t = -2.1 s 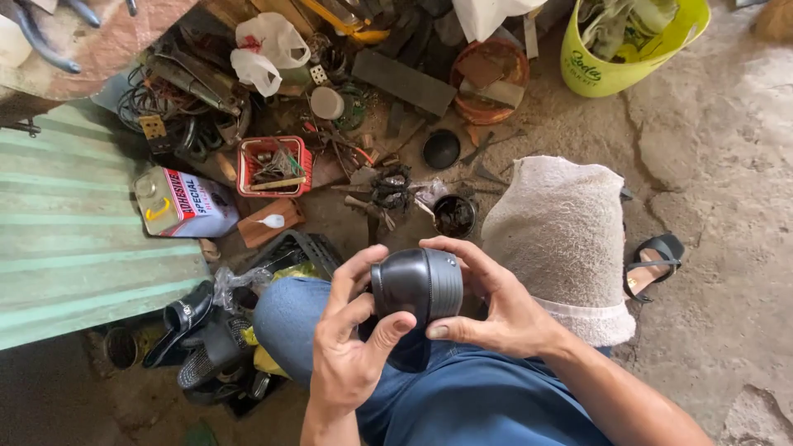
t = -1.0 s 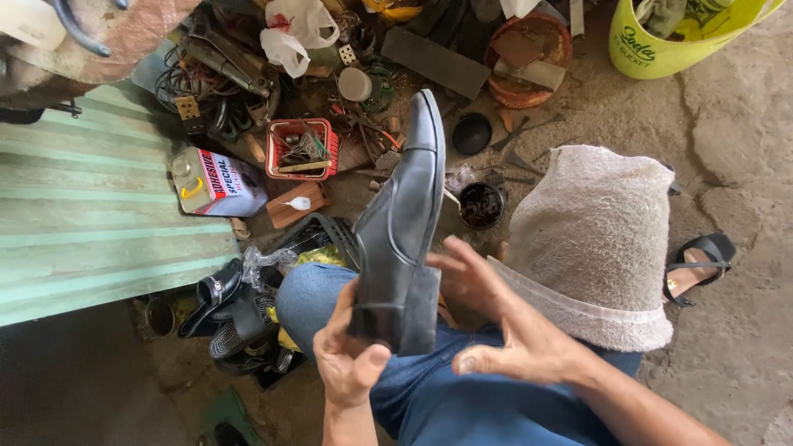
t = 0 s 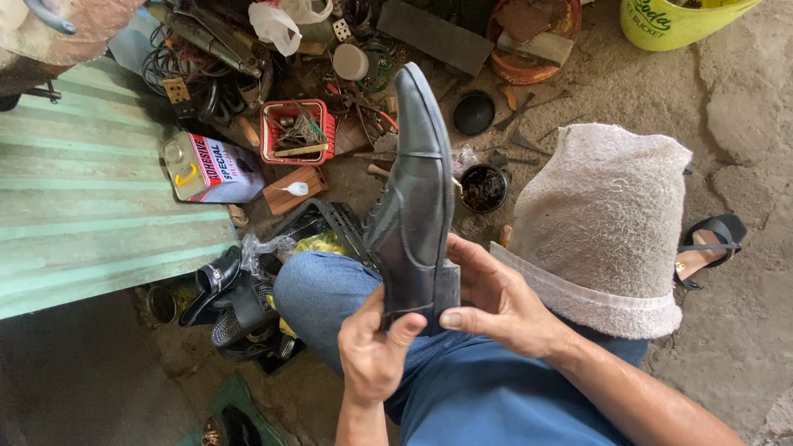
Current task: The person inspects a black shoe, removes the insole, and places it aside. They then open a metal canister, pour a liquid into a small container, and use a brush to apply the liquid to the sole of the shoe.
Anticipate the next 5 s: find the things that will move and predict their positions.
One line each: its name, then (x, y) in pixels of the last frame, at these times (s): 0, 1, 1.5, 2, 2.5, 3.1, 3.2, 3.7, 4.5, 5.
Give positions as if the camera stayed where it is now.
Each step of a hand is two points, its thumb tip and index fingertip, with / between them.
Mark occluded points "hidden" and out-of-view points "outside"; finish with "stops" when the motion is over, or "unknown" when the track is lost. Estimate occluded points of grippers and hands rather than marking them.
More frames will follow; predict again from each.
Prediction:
black leather lace-up shoe: (413, 211) (300, 329) (286, 331) (331, 312) (327, 300) (262, 304) (223, 311) (103, 414) (106, 441) (172, 428)
black insole with orange RUN logo: hidden (393, 330) (380, 312) hidden hidden (385, 336) (375, 335) (429, 283) (401, 242) (313, 234)
black insole with white FASHION logo: hidden hidden hidden hidden hidden hidden hidden (197, 394) (195, 415) (237, 433)
left hand: (417, 317)/(418, 293) (324, 359)/(344, 256) (305, 388)/(280, 277) (305, 337)/(294, 255) (275, 356)/(279, 262) (229, 377)/(255, 273) (174, 381)/(197, 284) outside/(146, 356) outside/(126, 396) outside/(181, 374)
right hand: (448, 324)/(436, 238) (442, 255)/(421, 253) (388, 300)/(379, 272) (415, 295)/(401, 286) (415, 294)/(409, 282) (407, 306)/(433, 333) (415, 317)/(445, 338) (473, 283)/(481, 308) (441, 288)/(434, 278) (347, 298)/(339, 282)

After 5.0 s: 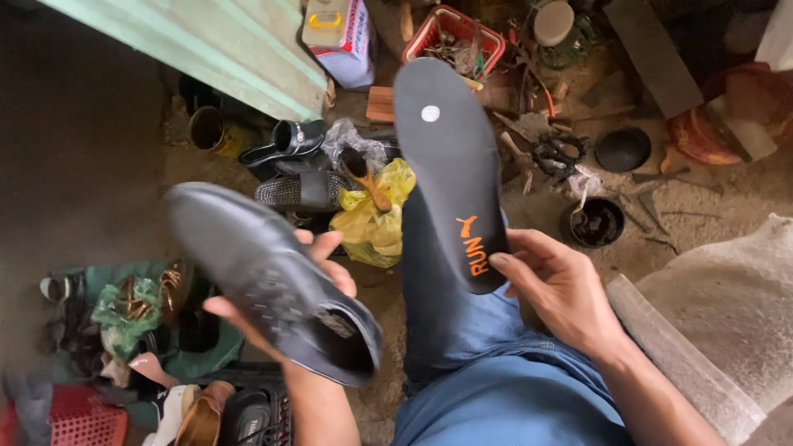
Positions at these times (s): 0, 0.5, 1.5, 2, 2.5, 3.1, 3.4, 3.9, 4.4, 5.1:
black leather lace-up shoe: (273, 282) (312, 295) (285, 233) (313, 235) (342, 228) (347, 232) (333, 205) (324, 203) (320, 193) (214, 213)
black insole with orange RUN logo: (452, 173) (351, 240) (357, 162) stops
black insole with white FASHION logo: (335, 328) (357, 349) (346, 277) hidden hidden hidden hidden (387, 257) (392, 251) (444, 169)
left hand: (214, 305)/(305, 234) (255, 310)/(326, 249) (239, 274)/(279, 202) (304, 303)/(347, 202) (343, 269)/(328, 209) (332, 269)/(344, 198) (321, 251)/(339, 181) (300, 253)/(337, 178) (293, 223)/(303, 169) (208, 240)/(187, 228)
right hand: (495, 263)/(486, 242) (416, 299)/(413, 256) (426, 300)/(411, 285) (412, 285)/(408, 232) (432, 259)/(434, 254) (445, 265)/(440, 271) (432, 264)/(433, 263) (422, 262)/(422, 265) (444, 258)/(431, 246) (515, 201)/(519, 187)

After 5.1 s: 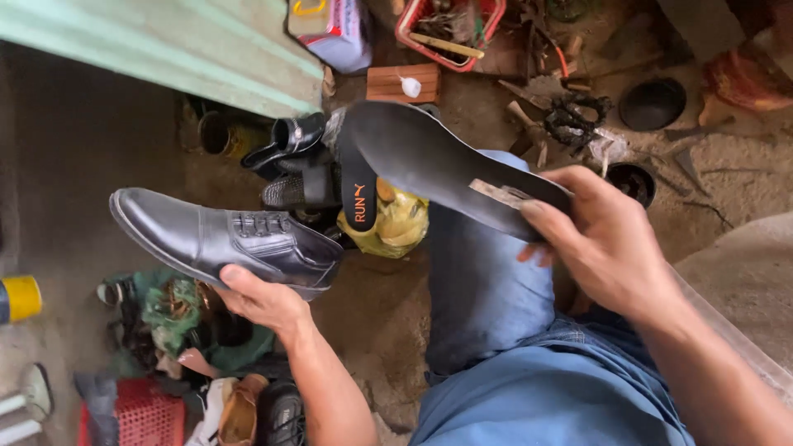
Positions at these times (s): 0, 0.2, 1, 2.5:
black leather lace-up shoe: (229, 242) (224, 267) (219, 292) (298, 261)
black insole with white FASHION logo: (452, 171) (385, 162) (342, 166) (342, 166)
left hand: (225, 271)/(208, 257) (185, 278)/(209, 251) (162, 340)/(233, 269) (254, 325)/(316, 221)
right hand: (524, 209)/(529, 191) (412, 201)/(423, 176) (368, 312)/(364, 297) (423, 299)/(398, 245)

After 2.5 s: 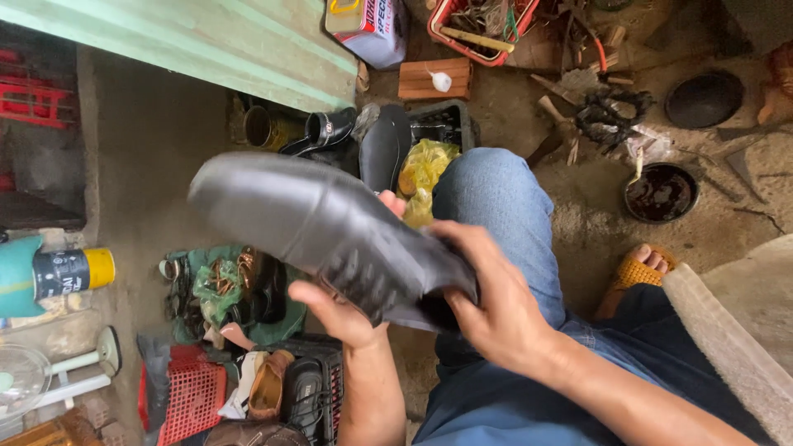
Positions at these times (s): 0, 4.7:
black leather lace-up shoe: (269, 287) (161, 251)
left hand: (291, 299)/(354, 204) (215, 286)/(230, 289)
right hand: (458, 289)/(434, 232) (462, 282)/(480, 227)

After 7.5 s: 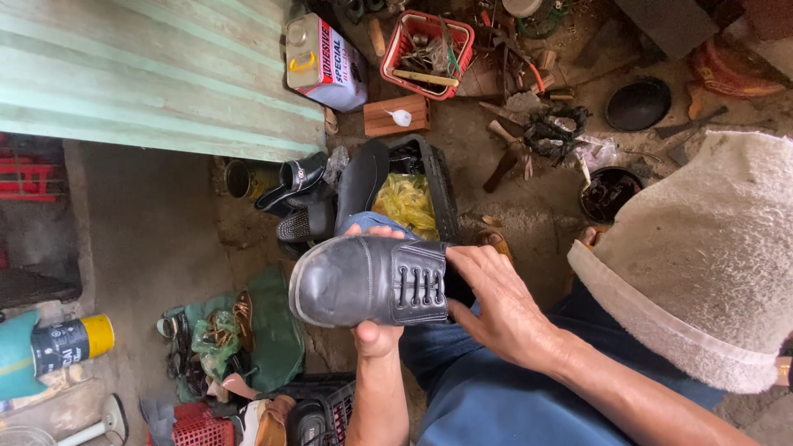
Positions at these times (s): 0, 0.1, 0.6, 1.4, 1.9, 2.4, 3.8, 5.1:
black leather lace-up shoe: (375, 282) (381, 280) (380, 288) (259, 301) (227, 335) (242, 338) (322, 279) (323, 274)
black insole with orange RUN logo: hidden hidden (457, 285) (427, 304) (464, 182) (344, 188) stops
left hand: (308, 312)/(321, 221) (311, 312)/(323, 221) (308, 305)/(322, 219) (222, 347)/(241, 262) (187, 389)/(195, 304) (202, 383)/(212, 310) (268, 317)/(281, 229) (273, 312)/(293, 227)
right hand: (448, 304)/(442, 253) (448, 295)/(442, 256) (455, 281)/(451, 268) (481, 294)/(480, 282) (486, 225)/(484, 193) (355, 276)/(366, 242) (400, 267)/(392, 261) (400, 254)/(396, 261)

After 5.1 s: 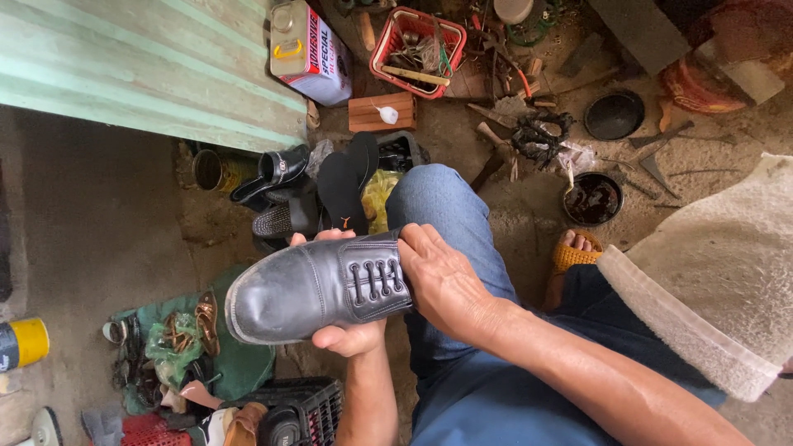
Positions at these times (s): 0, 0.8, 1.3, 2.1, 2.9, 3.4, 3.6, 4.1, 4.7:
black leather lace-up shoe: (328, 287) (343, 296) (344, 303) (310, 280) (316, 274) (328, 285) (324, 276) (282, 247) (262, 301)
black insole with white FASHION logo: hidden hidden hidden (399, 267) (402, 264) (415, 267) (419, 266) (427, 244) (405, 171)
left hand: (276, 330)/(296, 236) (276, 334)/(294, 242) (273, 337)/(290, 247) (272, 324)/(281, 232) (274, 326)/(286, 226) (280, 327)/(291, 225) (279, 325)/(290, 222) (243, 289)/(268, 210) (216, 340)/(239, 277)
right hand: (408, 266)/(404, 273) (422, 269)/(415, 270) (415, 285)/(420, 279) (406, 267)/(404, 243) (403, 269)/(403, 241) (402, 271)/(412, 263) (410, 274)/(417, 273) (480, 211)/(476, 224) (437, 211)/(441, 207)

